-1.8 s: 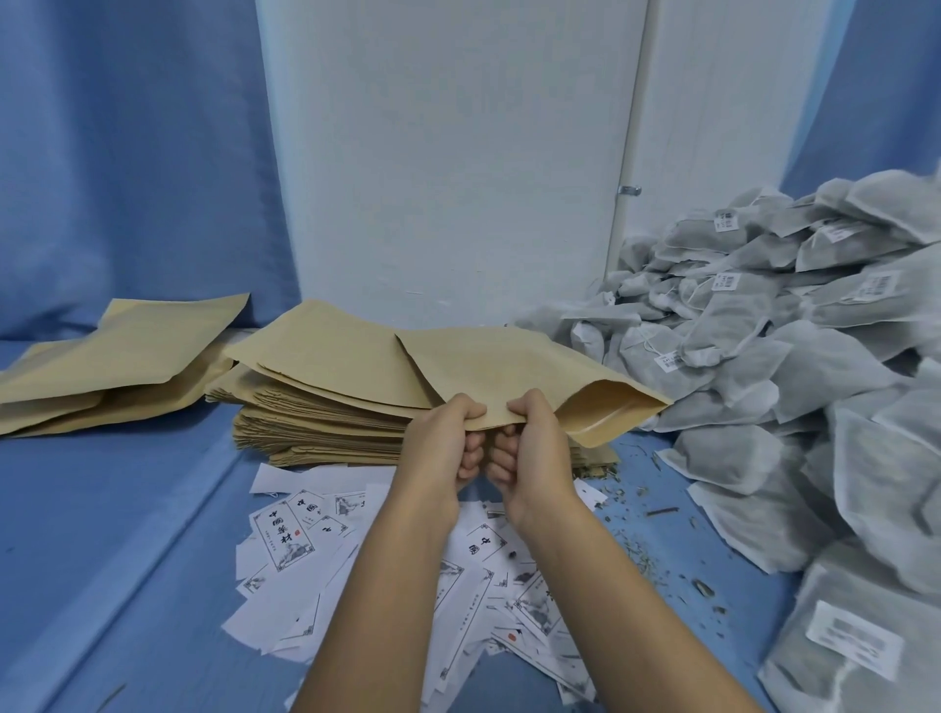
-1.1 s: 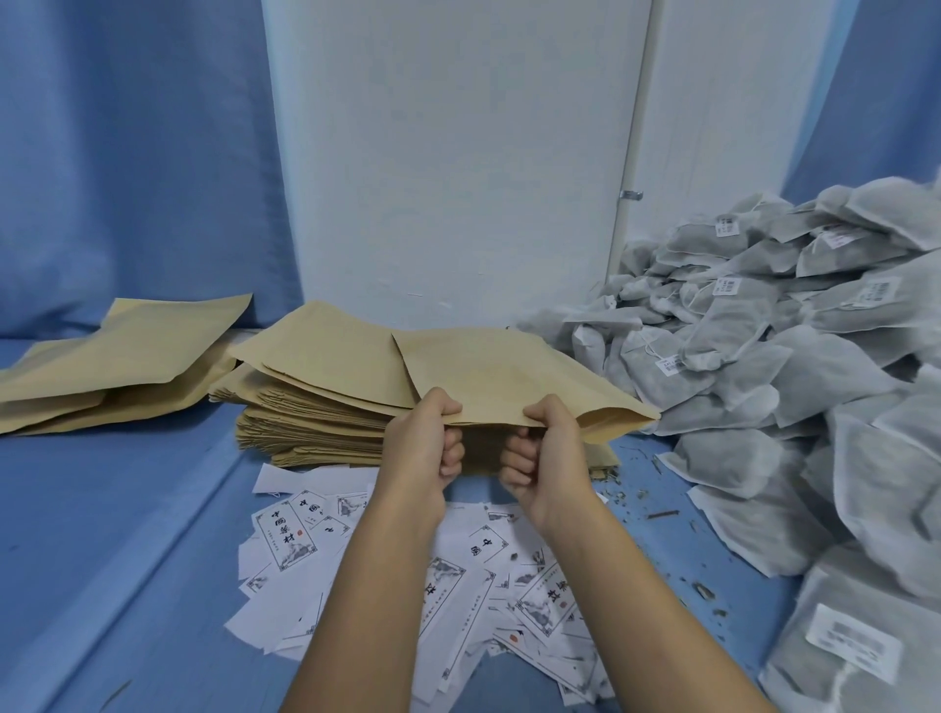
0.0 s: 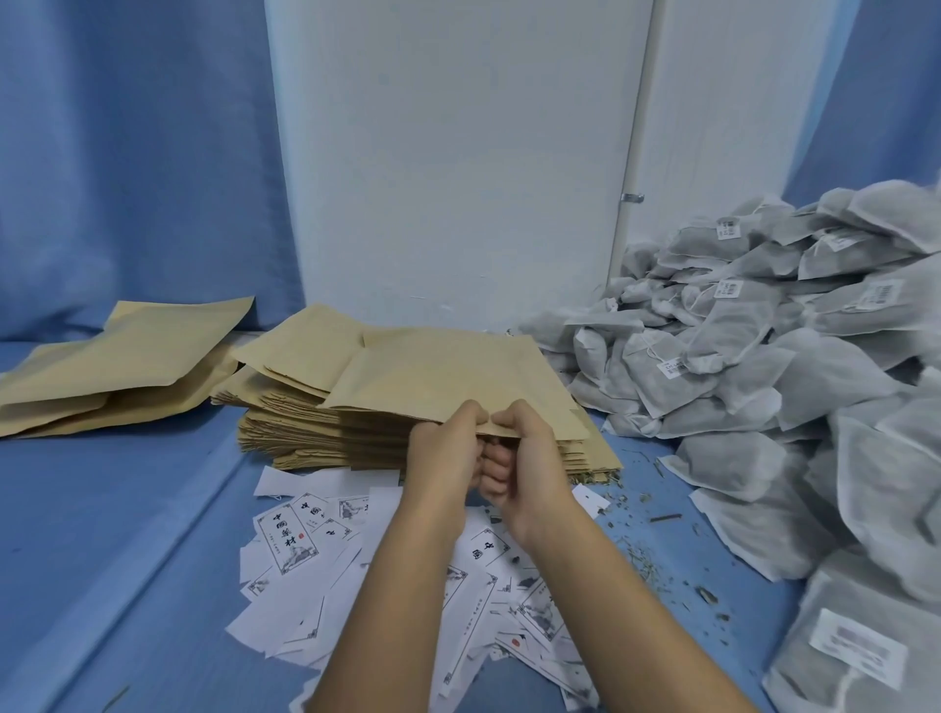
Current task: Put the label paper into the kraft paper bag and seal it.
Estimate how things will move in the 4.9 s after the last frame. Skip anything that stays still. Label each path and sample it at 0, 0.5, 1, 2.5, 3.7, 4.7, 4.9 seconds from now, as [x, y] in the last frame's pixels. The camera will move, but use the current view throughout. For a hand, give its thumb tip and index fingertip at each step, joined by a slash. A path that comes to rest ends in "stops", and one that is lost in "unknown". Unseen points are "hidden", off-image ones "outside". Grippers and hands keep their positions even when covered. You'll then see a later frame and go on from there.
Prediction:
kraft paper bag: [441, 376] [418, 374] [406, 374] [444, 379] [466, 387] [92, 264] [51, 354]
kraft paper bag: [316, 348] [316, 348] [316, 348] [316, 348] [316, 348] [316, 348] [351, 345]
left hand: [484, 417]/[479, 438] [473, 415]/[468, 431] [471, 422]/[467, 436] [449, 418]/[453, 439] [386, 394]/[389, 402] [124, 250]/[162, 256] [141, 339]/[159, 342]
right hand: [491, 423]/[495, 441] [496, 424]/[501, 439] [489, 433]/[503, 443] [507, 421]/[517, 442] [488, 429]/[506, 440] [254, 244]/[264, 284] [299, 310]/[321, 297]

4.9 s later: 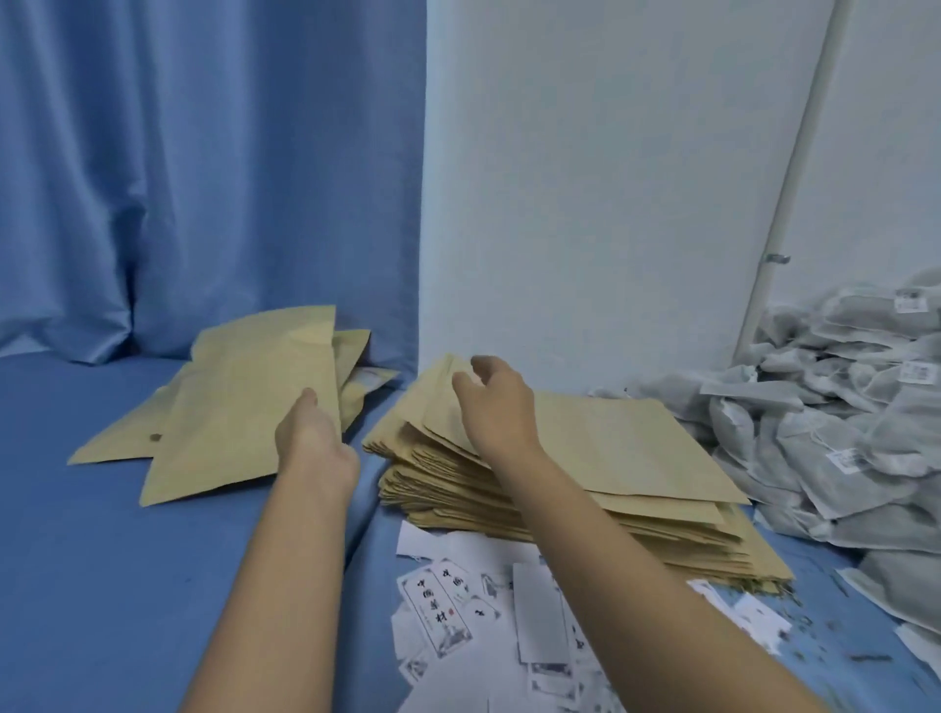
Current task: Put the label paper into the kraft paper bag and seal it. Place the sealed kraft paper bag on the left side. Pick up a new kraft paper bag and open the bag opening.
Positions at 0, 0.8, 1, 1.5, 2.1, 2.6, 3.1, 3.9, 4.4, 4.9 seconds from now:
kraft paper bag: [250, 400] [271, 444] stops
kraft paper bag: [581, 441] [683, 469] [663, 469] [674, 416] [662, 463] [697, 475] [741, 469] [821, 382] [703, 458] [731, 496]
left hand: [315, 386]/[322, 387] [489, 451]/[483, 447] [536, 466]/[537, 453] [623, 485]/[692, 433] [640, 507]/[659, 485] [671, 495]/[685, 483] [669, 484]/[690, 463] [668, 453]/[673, 444] [583, 502]/[595, 456] [584, 475]/[494, 385]
right hand: [458, 369]/[472, 355] [639, 504]/[608, 484] [647, 524]/[604, 493] [651, 517]/[638, 475] [660, 521]/[685, 518] [666, 518]/[699, 511] [683, 493]/[685, 472] [690, 525]/[658, 415] [738, 542]/[688, 429] [722, 489]/[760, 431]

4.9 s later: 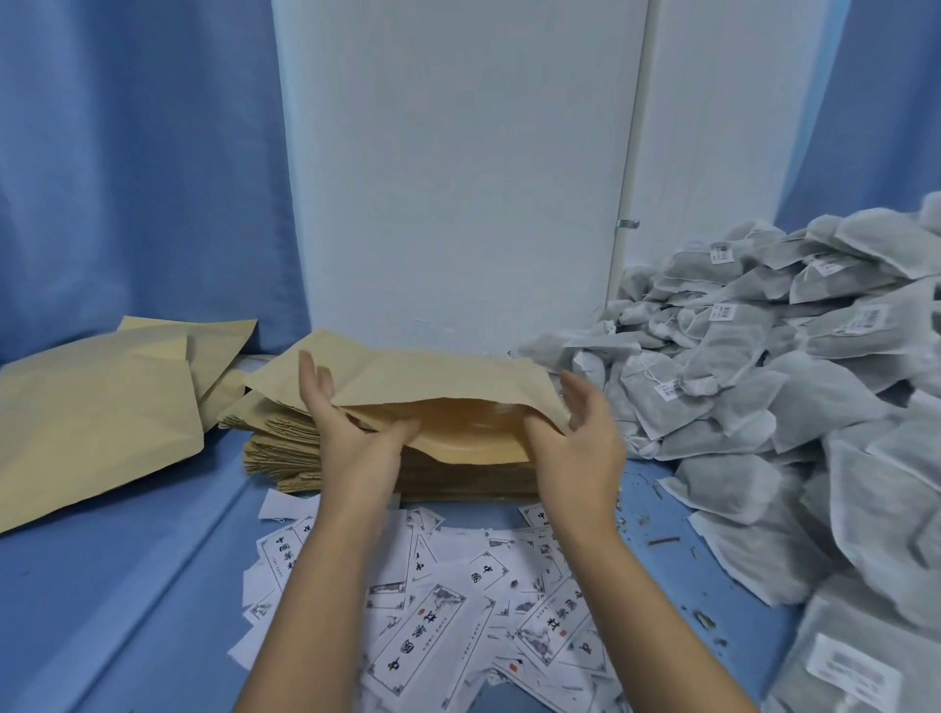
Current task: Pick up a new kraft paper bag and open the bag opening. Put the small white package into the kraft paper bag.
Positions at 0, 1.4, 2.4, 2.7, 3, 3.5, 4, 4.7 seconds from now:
kraft paper bag: [453, 400] [509, 398] [578, 350] [604, 335] [601, 339] [540, 318] [518, 280] [498, 286]
left hand: [413, 418]/[323, 345] [422, 390]/[426, 382] [485, 351]/[490, 345] [518, 337]/[521, 332] [515, 340]/[518, 332] [455, 335]/[470, 348] [443, 292]/[456, 305] [427, 296]/[448, 319]
right hand: [525, 414]/[559, 363] [636, 390]/[626, 360] [702, 432]/[712, 407] [678, 472]/[691, 391] [708, 431]/[694, 406] [653, 469]/[662, 457] [551, 347]/[557, 327] [575, 404]/[574, 383]

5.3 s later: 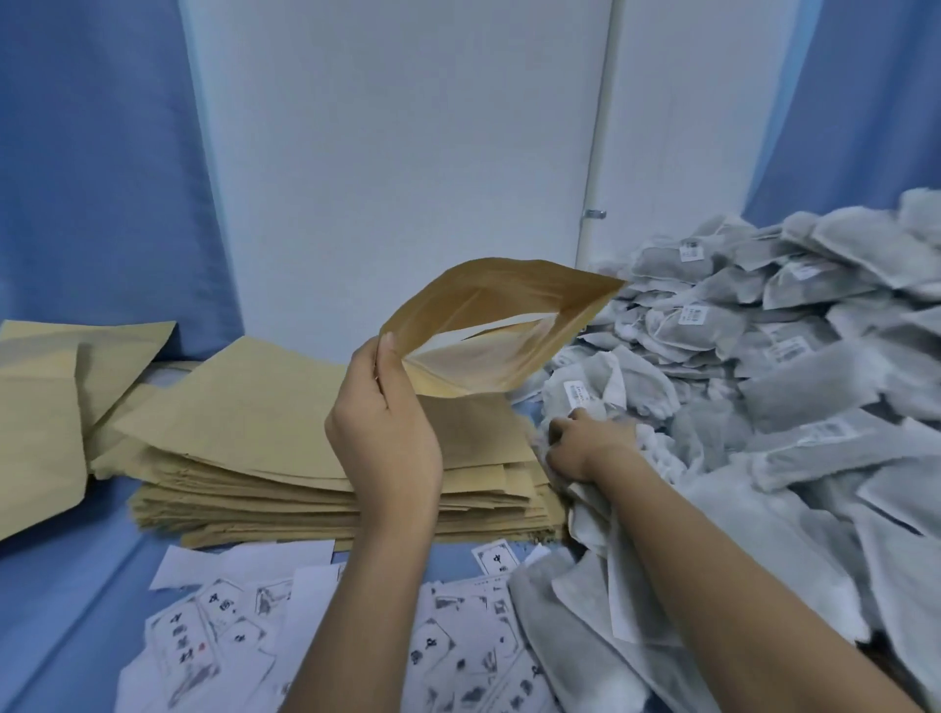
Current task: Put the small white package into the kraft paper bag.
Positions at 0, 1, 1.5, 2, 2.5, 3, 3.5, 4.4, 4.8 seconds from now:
kraft paper bag: [488, 326] [549, 426] [518, 399] [519, 409] [502, 400] [472, 395] [471, 400] [464, 396] [452, 416]
bunch of small white packages: hidden hidden [607, 549] [627, 549] [622, 558] [565, 520] [568, 540] [574, 499] [585, 579]
left hand: [377, 340]/[410, 364] [407, 430]/[424, 405] [370, 416]/[401, 406] [381, 420]/[409, 416] [357, 418]/[389, 406] [328, 419]/[359, 401] [327, 418]/[362, 407] [317, 417]/[350, 404] [332, 427]/[339, 398]
right hand: [556, 451]/[549, 434] [582, 451]/[597, 490] [607, 459]/[593, 436] [615, 485]/[624, 501] [585, 509]/[589, 506] [571, 449]/[578, 445] [540, 567]/[566, 473] [573, 469]/[576, 450] [536, 517]/[520, 429]

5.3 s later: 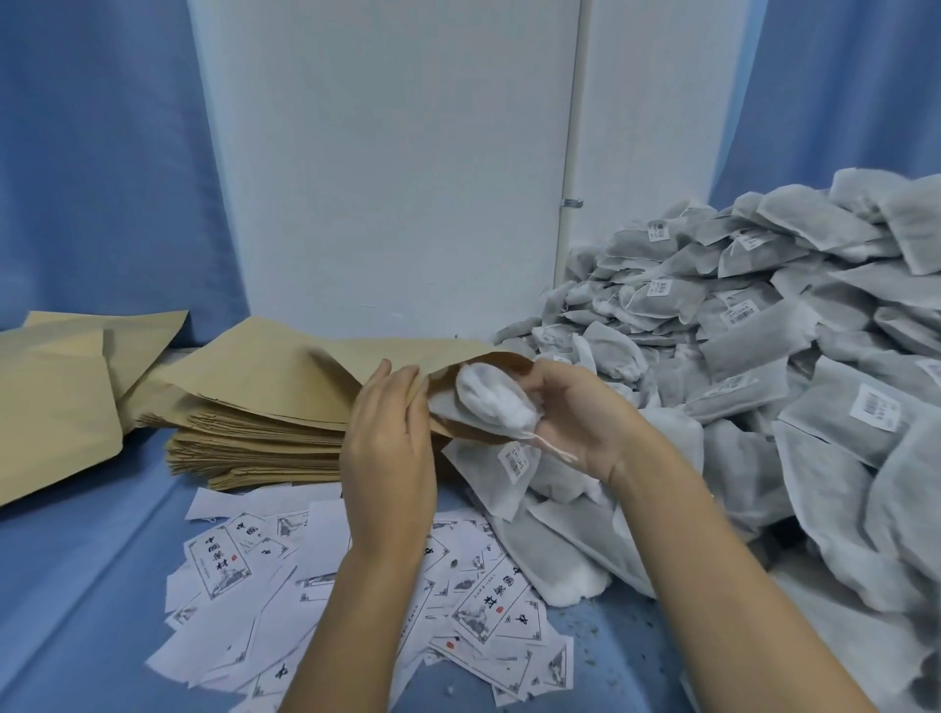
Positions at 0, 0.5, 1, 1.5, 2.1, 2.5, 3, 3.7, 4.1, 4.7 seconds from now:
kraft paper bag: [434, 375] [467, 386] [460, 373] [473, 371] [489, 358] [526, 361] [533, 363] [444, 373] [436, 375] [448, 377]
bunch of small white packages: [490, 404] [489, 396] [480, 382] [470, 366] [471, 347] [505, 359] [510, 361] hidden hidden hidden
bunch of small white packages: [673, 437] [673, 437] [673, 437] [673, 437] [660, 464] [615, 472] [609, 474] [564, 451] [534, 387] [547, 411]
left hand: [419, 388]/[417, 374] [439, 381]/[439, 370] [433, 378]/[433, 367] [432, 375]/[434, 359] [403, 364]/[421, 362] [438, 368]/[456, 359] [441, 368]/[457, 356] [410, 380]/[405, 357] [429, 387]/[429, 371] [434, 385]/[430, 366]
right hand: [511, 394]/[472, 385] [531, 355]/[537, 385] [460, 368]/[456, 377] [521, 365]/[527, 393] [543, 444]/[571, 417] [642, 405]/[634, 379] [630, 433]/[658, 414] [559, 419]/[528, 366] [569, 365]/[550, 363] [589, 382]/[564, 391]

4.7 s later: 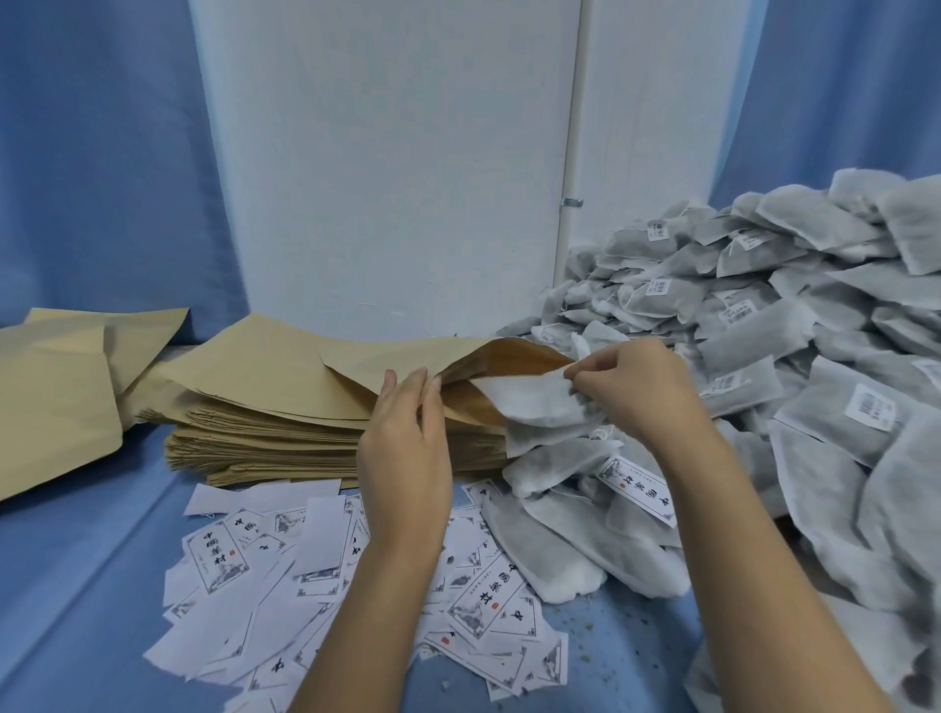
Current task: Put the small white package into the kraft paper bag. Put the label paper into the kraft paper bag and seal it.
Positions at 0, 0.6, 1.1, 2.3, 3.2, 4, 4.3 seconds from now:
kraft paper bag: [445, 375] [456, 372] [461, 366] [470, 378] [454, 374] [467, 370] [478, 371]
bunch of small white packages: [541, 407] [497, 392] hidden [465, 369] hidden hidden hidden
small white package: [556, 465] [556, 465] [556, 465] [533, 464] [470, 385] hidden hidden
left hand: [431, 382]/[428, 364] [457, 382]/[456, 371] [449, 377]/[449, 364] [416, 370]/[420, 358] [436, 380]/[432, 363] [455, 382]/[461, 364] [457, 383]/[460, 369]
right hand: [586, 380]/[561, 390] [489, 385]/[495, 371] [468, 365]/[447, 361] [550, 464]/[529, 455] [496, 374]/[493, 357] [493, 360]/[486, 376] [485, 378]/[476, 387]

